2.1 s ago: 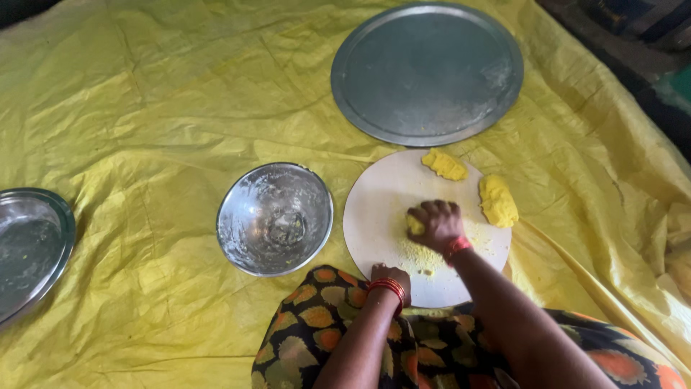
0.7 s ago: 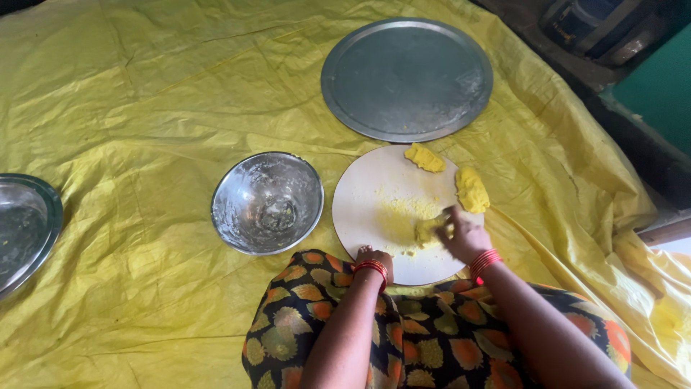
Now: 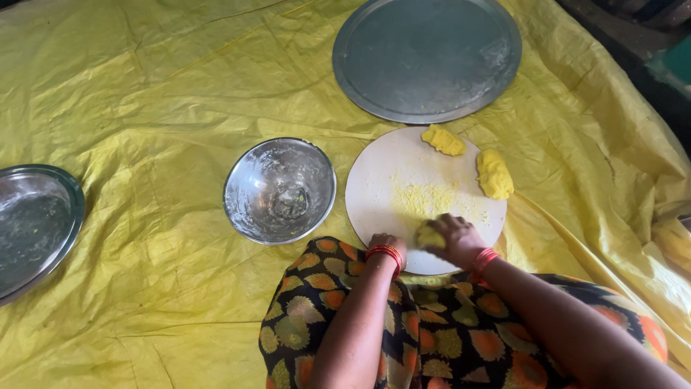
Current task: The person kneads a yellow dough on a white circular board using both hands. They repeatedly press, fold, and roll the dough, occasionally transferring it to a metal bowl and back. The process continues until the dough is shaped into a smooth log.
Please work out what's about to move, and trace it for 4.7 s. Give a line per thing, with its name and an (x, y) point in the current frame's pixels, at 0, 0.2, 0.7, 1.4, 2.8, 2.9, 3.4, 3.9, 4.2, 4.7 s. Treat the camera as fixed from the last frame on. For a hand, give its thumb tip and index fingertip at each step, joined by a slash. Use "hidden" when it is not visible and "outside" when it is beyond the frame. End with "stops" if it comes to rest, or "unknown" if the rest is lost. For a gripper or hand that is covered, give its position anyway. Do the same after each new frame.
yellow dough lump: (434, 236) (423, 241) (458, 183) (422, 220) (433, 203) (432, 200) (422, 213) stops
left hand: (396, 257)/(395, 255) (395, 260)/(391, 254) (393, 257)/(390, 245) (391, 250)/(390, 247) (383, 228)/(379, 227) (396, 239)/(389, 241) (422, 307)/(422, 301) (425, 302)/(422, 301) (438, 314)/(434, 313) (457, 352)/(453, 350)
right hand: (423, 251)/(424, 221) (411, 257)/(408, 234) (447, 198)/(465, 166) (461, 188)/(462, 185) (405, 237)/(420, 196) (406, 246)/(411, 207) (469, 202)/(455, 183) (474, 214)/(471, 209) (470, 222)/(468, 212) (491, 211)/(490, 210)

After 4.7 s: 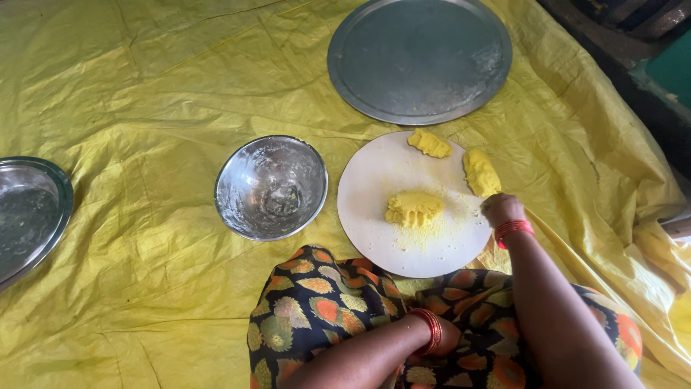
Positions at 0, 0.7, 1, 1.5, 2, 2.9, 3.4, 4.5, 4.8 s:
yellow dough lump: (415, 209) (415, 209) (415, 209) (415, 209) (415, 209) (415, 208) (405, 195) (428, 225) (423, 198)
oblong yellow dough piece: (482, 173) (482, 173) (482, 173) (480, 161) (466, 170) hidden hidden hidden hidden
left hand: (446, 341)/(443, 341) (379, 233)/(378, 234) (407, 250)/(415, 244) (413, 235)/(412, 237) (411, 208)/(406, 207) (361, 224)/(359, 220) (363, 228)/(361, 224) stops
right hand: (483, 207)/(483, 206) (449, 229)/(453, 233) (449, 208)/(448, 204) (481, 167)/(490, 152) (461, 170)/(476, 151) (384, 223)/(390, 186) (379, 184)/(395, 169) (390, 246)/(396, 201) (382, 195)/(398, 182)

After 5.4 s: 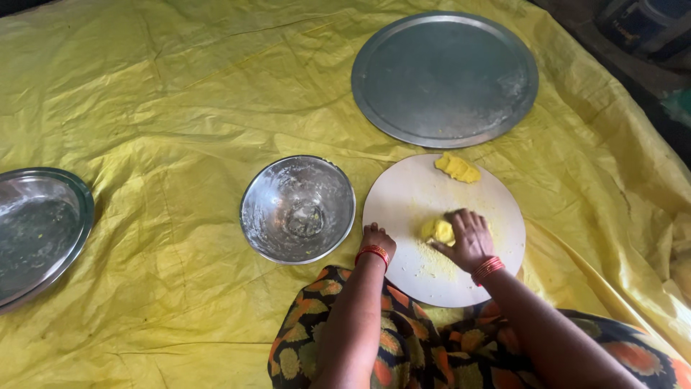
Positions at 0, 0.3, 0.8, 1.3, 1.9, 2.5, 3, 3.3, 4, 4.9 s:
yellow dough lump: (451, 231) (446, 228) (440, 221) (441, 218) (450, 250) (439, 232) (441, 237) (449, 235) (447, 214) (453, 241)
right hand: (426, 251)/(445, 218) (428, 272)/(431, 240) (404, 241)/(405, 213) (402, 235)/(414, 205) (456, 241)/(449, 239) (438, 218)/(448, 221) (435, 243)/(450, 223) (463, 248)/(466, 234) (407, 231)/(413, 206) (442, 270)/(432, 257)

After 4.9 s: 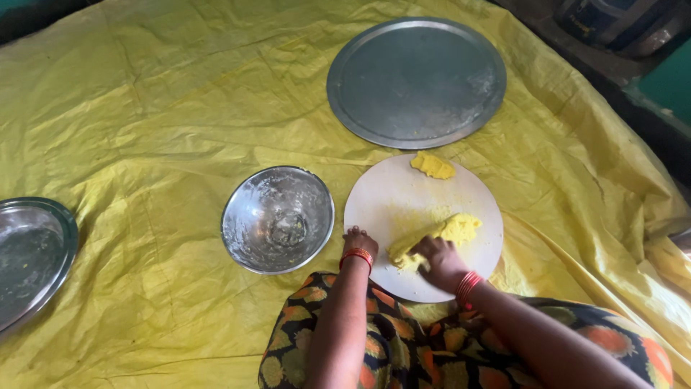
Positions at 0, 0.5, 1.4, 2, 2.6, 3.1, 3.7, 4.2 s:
yellow dough lump: (435, 239) (432, 245) (428, 225) (423, 238) (425, 233) (428, 232) (422, 224) (426, 221)
small yellow dough piece: (433, 165) (433, 165) (433, 165) (433, 165) (422, 178) hidden hidden hidden
left hand: (368, 247)/(364, 243) (367, 252)/(363, 245) (368, 255)/(365, 250) (370, 257)/(366, 252) (371, 256)/(366, 249) (372, 253)/(368, 246) (405, 302)/(390, 244) (403, 282)/(385, 247)
right hand: (425, 269)/(414, 256) (451, 222)/(461, 231) (407, 213)/(415, 215) (420, 215)/(421, 214) (423, 191)/(417, 166) (408, 254)/(413, 211) (391, 232)/(402, 199) (395, 220)/(408, 201)

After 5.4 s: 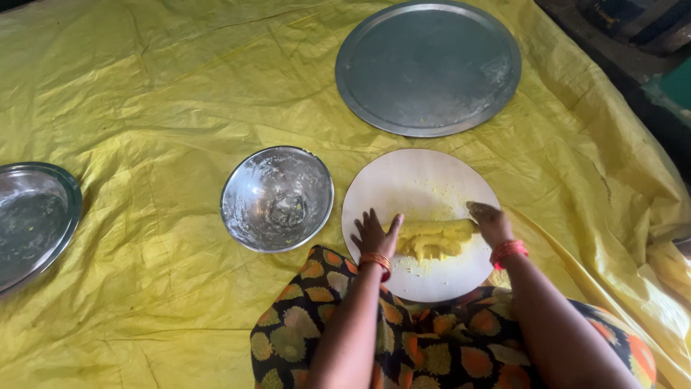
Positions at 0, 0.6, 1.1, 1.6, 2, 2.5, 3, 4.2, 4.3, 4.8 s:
yellow dough lump: (434, 237) (424, 238) (426, 227) (429, 205) (431, 211) (424, 216) (424, 214) (434, 233) (432, 233) (420, 238)
left hand: (402, 219)/(370, 209) (430, 252)/(416, 210) (423, 218)/(409, 210) (427, 235)/(420, 196) (420, 234)/(414, 196) (423, 240)/(415, 193) (413, 223)/(416, 198) (411, 223)/(375, 203) (399, 213)/(367, 203) (410, 224)/(398, 224)
right hand: (470, 208)/(466, 201) (424, 255)/(433, 212) (425, 222)/(432, 208) (441, 235)/(436, 198) (479, 190)/(476, 188) (430, 237)/(427, 189) (433, 227)/(431, 196) (484, 205)/(485, 205) (473, 207)/(478, 206) (430, 226)/(433, 219)

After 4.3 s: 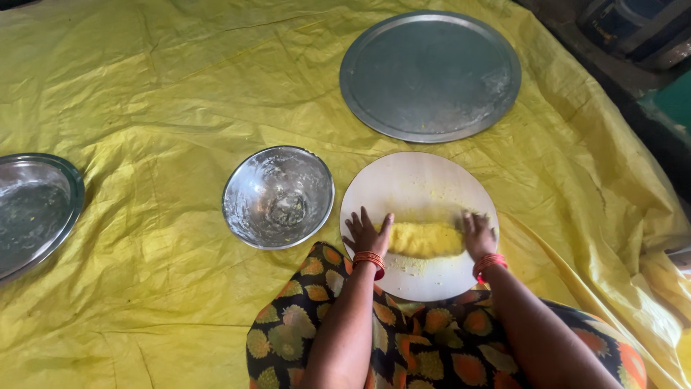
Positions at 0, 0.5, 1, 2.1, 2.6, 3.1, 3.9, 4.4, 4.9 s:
left hand: (393, 217)/(362, 207) (403, 228)/(392, 228) (408, 219)/(400, 214) (418, 248)/(406, 223) (426, 270)/(410, 214) (423, 249)/(423, 225) (398, 262)/(418, 234) (414, 259)/(411, 237) (413, 234)/(377, 208)
right hand: (465, 214)/(469, 213) (423, 230)/(425, 224) (427, 232)/(435, 212) (424, 249)/(439, 227) (429, 272)/(445, 216) (428, 247)/(430, 227) (440, 267)/(424, 237) (449, 231)/(445, 217) (464, 222)/(463, 210)

